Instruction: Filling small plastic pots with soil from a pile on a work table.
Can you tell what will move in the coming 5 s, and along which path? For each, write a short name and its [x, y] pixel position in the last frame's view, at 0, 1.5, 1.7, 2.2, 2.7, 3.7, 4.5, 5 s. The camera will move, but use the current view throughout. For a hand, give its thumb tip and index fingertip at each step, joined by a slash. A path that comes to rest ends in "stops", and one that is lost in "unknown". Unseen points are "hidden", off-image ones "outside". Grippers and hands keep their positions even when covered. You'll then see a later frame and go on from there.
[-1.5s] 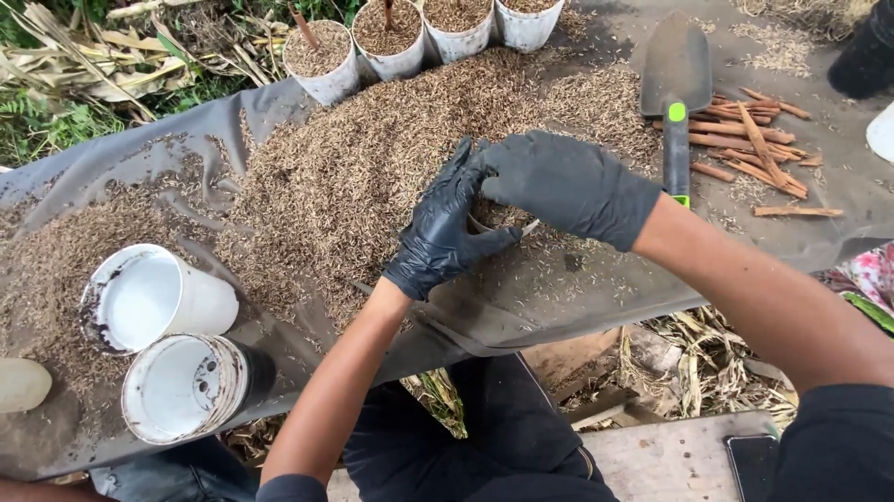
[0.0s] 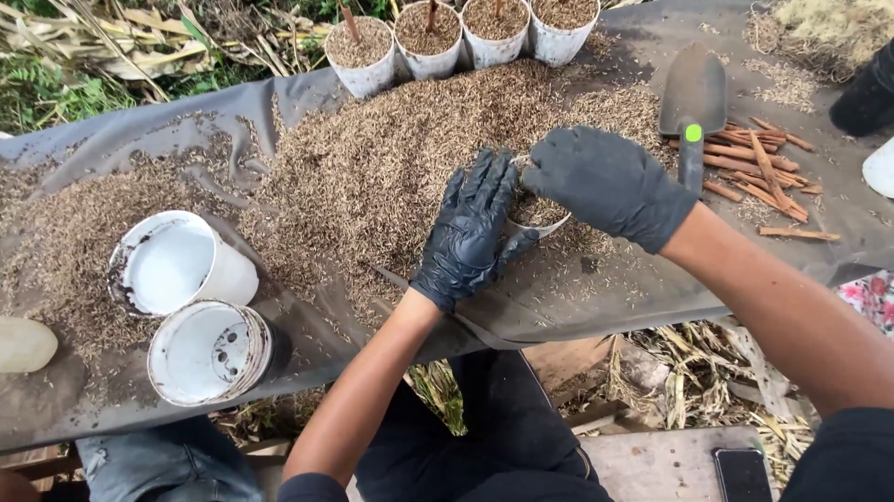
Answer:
left hand: [522, 226]/[522, 168] [535, 240]/[527, 174] [535, 242]/[532, 159] [544, 237]/[535, 168] [535, 232]/[538, 201] [538, 243]/[541, 165] [532, 242]/[537, 156] [536, 242]/[537, 174]
right hand: [547, 180]/[543, 177] [526, 244]/[542, 168] [528, 248]/[541, 151] [531, 253]/[539, 168] [543, 232]/[534, 205] [539, 239]/[535, 169] [555, 215]/[542, 155] [546, 234]/[538, 176]

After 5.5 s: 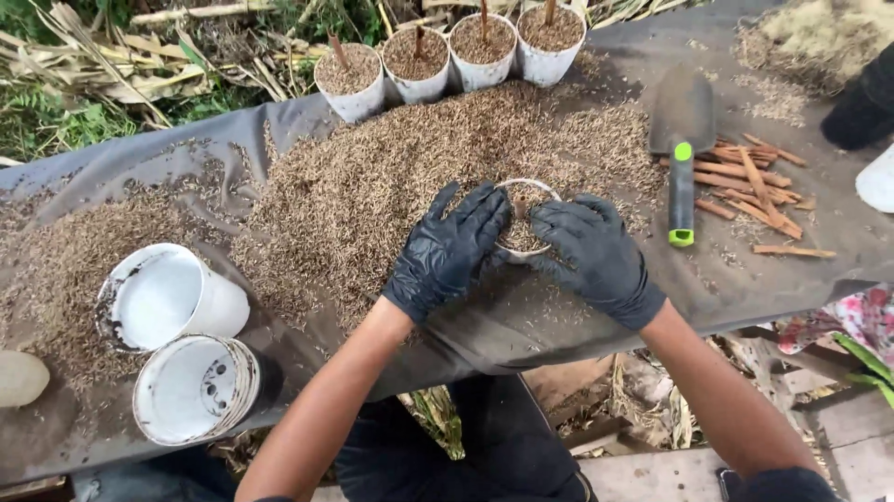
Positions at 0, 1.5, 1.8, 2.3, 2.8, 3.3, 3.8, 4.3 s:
garden trowel with gray and green handle: [683, 151] [683, 151] [683, 151] [683, 151] [703, 135] [762, 97] [720, 125] [715, 179]
left hand: [501, 257]/[509, 213] [521, 274]/[513, 227] [558, 257]/[499, 174] [558, 242]/[509, 179] stops
right hand: [526, 266]/[532, 228] [545, 259]/[542, 229] [610, 137]/[610, 124] [672, 178]/[708, 197] [698, 169]/[700, 200] [734, 126]/[714, 140] [726, 165]/[741, 157] [730, 213]/[733, 193]

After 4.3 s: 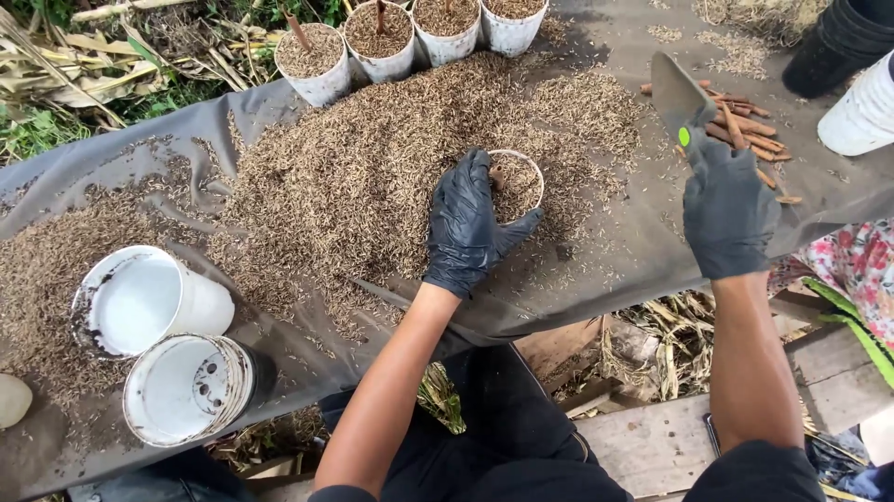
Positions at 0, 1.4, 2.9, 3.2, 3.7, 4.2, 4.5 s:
white plastic pot with soil and a cutting: [507, 188] [507, 188] [508, 187] [508, 188] [506, 188] [494, 184] [460, 167]
garden trowel with gray and green handle: [686, 135] [649, 119] [589, 148] [626, 132] [661, 156] [574, 217] [624, 172]
left hand: [538, 209]/[483, 152] [538, 210]/[484, 150] [541, 212]/[487, 151] [543, 210]/[487, 150] [544, 200]/[476, 150] [526, 211]/[464, 135] [499, 195]/[416, 116]
right hand: [702, 168]/[704, 148] [669, 144]/[662, 126] [612, 192]/[615, 176] [626, 168]/[633, 147] [666, 187]/[663, 165] [578, 259]/[583, 220] [623, 222]/[626, 187]

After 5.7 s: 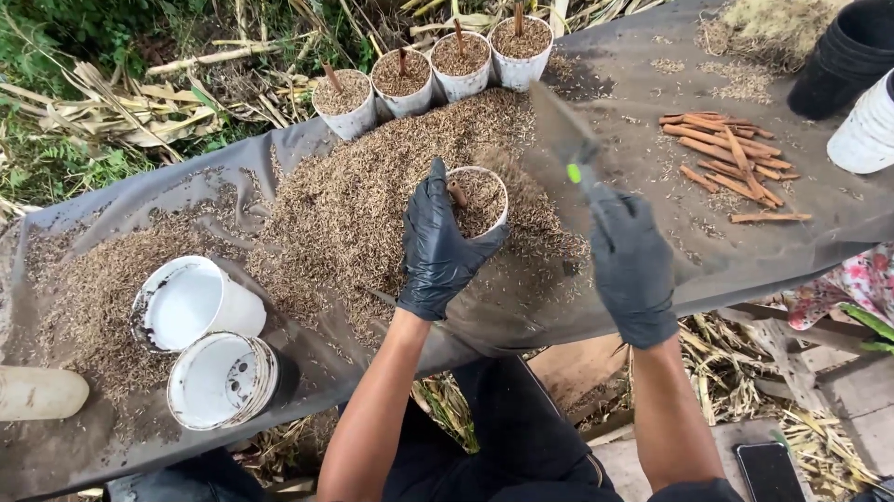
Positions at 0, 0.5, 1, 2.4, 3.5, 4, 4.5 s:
white plastic pot with soil and a cutting: [471, 205] [463, 201] [450, 202] [469, 228] [458, 210] [562, 147] [563, 157]
garden trowel with gray and green handle: [576, 172] [530, 184] [560, 251] [536, 200] [640, 162] [659, 150] [663, 144]
left hand: [505, 230]/[435, 155] [499, 223]/[428, 156] [487, 225]/[411, 160] [503, 252]/[434, 186] [495, 224]/[420, 174] [595, 177]/[534, 100] [578, 185]/[536, 124]
right hand: [591, 218]/[593, 193] [550, 252]/[541, 212] [582, 307]/[576, 272] [567, 239]/[567, 213] [668, 197]/[665, 180] [672, 197]/[680, 194] [668, 197]/[680, 192]

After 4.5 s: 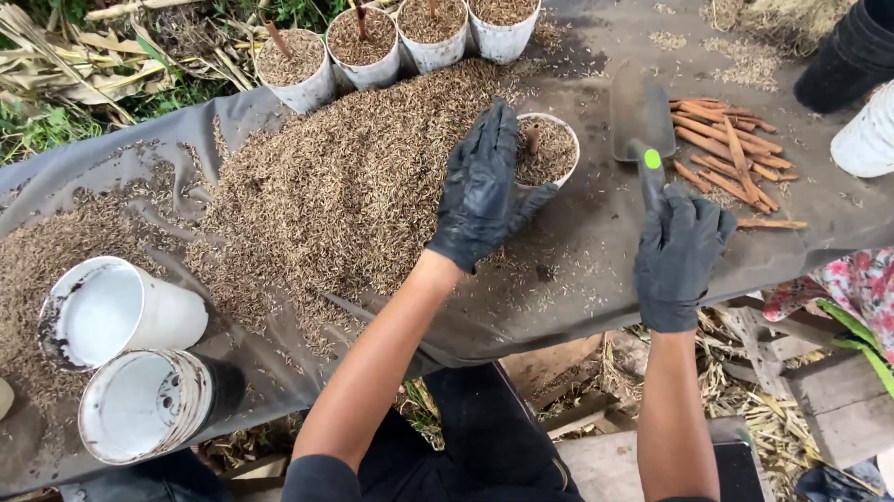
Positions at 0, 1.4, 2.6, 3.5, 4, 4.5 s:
white plastic pot with soil and a cutting: [541, 153] [522, 170] stops
garden trowel with gray and green handle: [652, 159] [593, 207] stops
left hand: [556, 184]/[512, 110] [347, 154]/[330, 115] [349, 168]/[328, 133] stops
right hand: [654, 201]/[668, 196] [365, 195]/[365, 148] [462, 56]/[463, 72] [531, 77]/[521, 76] [561, 75]/[522, 79] [552, 119]/[522, 83]

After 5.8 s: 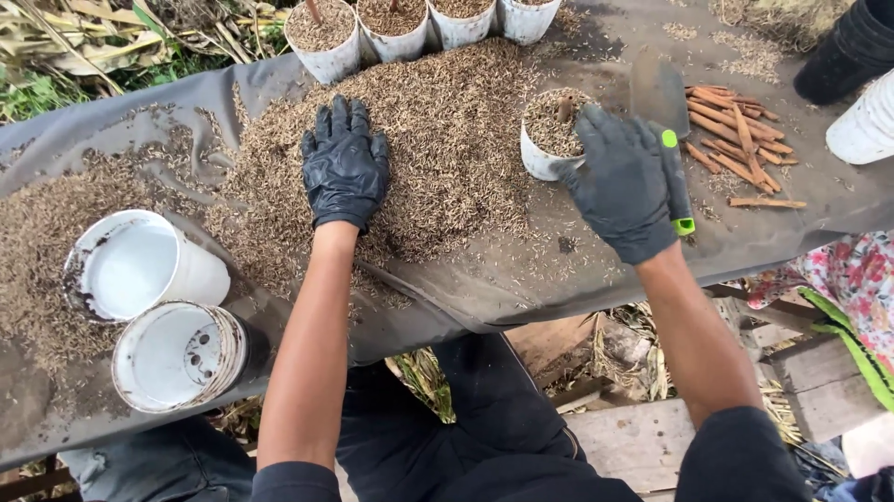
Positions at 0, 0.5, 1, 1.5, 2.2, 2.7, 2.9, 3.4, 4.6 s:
left hand: [380, 133]/[358, 99] [381, 134]/[358, 100] [382, 133]/[360, 99] [381, 133]/[360, 99] [382, 131]/[360, 99] [551, 159]/[527, 75] [577, 169]/[562, 76] [570, 188]/[558, 83] [574, 184]/[567, 90]
right hand: [549, 164]/[578, 116] [539, 184]/[575, 116] [548, 150]/[567, 77] [559, 142]/[568, 100] [555, 157]/[571, 88] [546, 183]/[566, 100] [540, 180]/[560, 100] [535, 189]/[564, 101] [551, 189]/[559, 85]

